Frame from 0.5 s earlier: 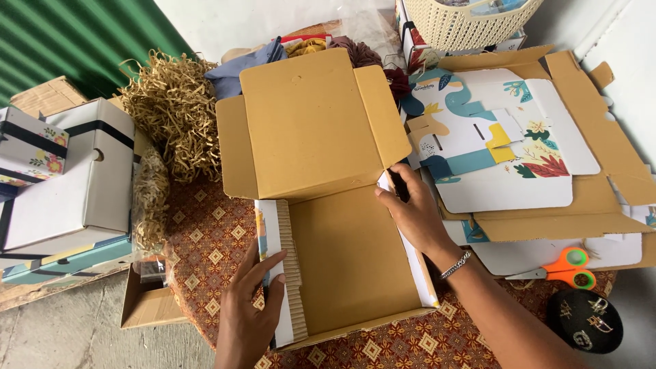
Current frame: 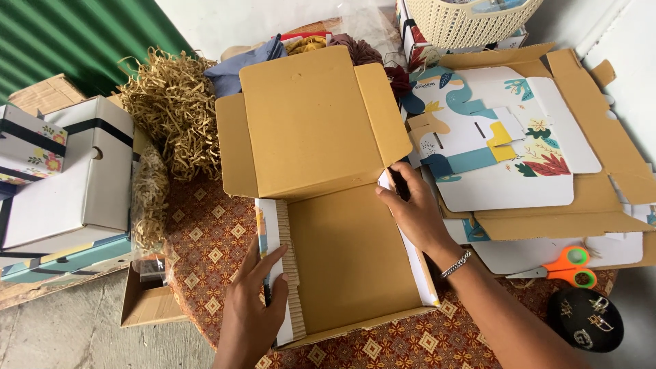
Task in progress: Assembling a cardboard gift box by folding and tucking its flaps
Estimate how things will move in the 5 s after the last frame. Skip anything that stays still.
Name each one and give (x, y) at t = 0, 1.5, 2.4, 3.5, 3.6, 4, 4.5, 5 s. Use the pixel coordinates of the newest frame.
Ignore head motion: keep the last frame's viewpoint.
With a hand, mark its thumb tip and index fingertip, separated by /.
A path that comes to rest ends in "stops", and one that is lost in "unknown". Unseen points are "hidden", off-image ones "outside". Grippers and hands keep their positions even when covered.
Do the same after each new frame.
left hand: (280, 279)/(286, 246) (284, 281)/(286, 270) (276, 278)/(276, 270) (271, 277)/(239, 206) (272, 274)/(255, 250) (270, 265)/(257, 258) (263, 245)/(250, 230) (266, 234)/(253, 207)

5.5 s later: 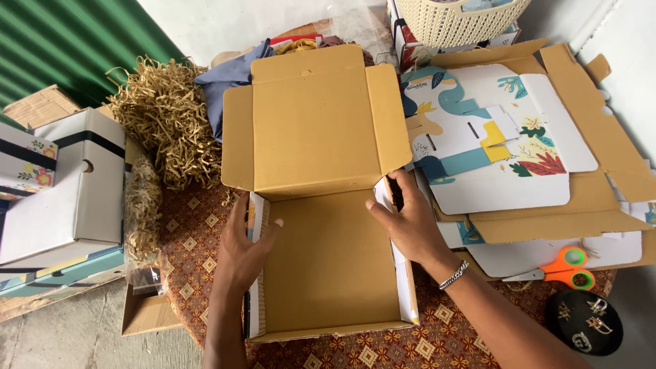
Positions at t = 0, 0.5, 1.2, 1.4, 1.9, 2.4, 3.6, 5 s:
open cardboard gift box: (321, 197) (318, 199) (329, 195) (326, 196) (327, 200) (329, 202) (335, 202) (329, 204)
left hand: (280, 225)/(246, 197) (271, 207)/(253, 182) (266, 216)/(265, 195) (262, 216)/(270, 205) (271, 214)/(269, 215) (272, 212)/(257, 183) (279, 215)/(225, 183) (250, 211)/(279, 197)
right hand: (370, 206)/(382, 185) (369, 199)/(381, 186) (385, 186)/(389, 184) (384, 182)/(385, 189) (388, 183)/(386, 182) (390, 184)/(388, 185) (374, 203)/(371, 165) (356, 219)/(358, 177)

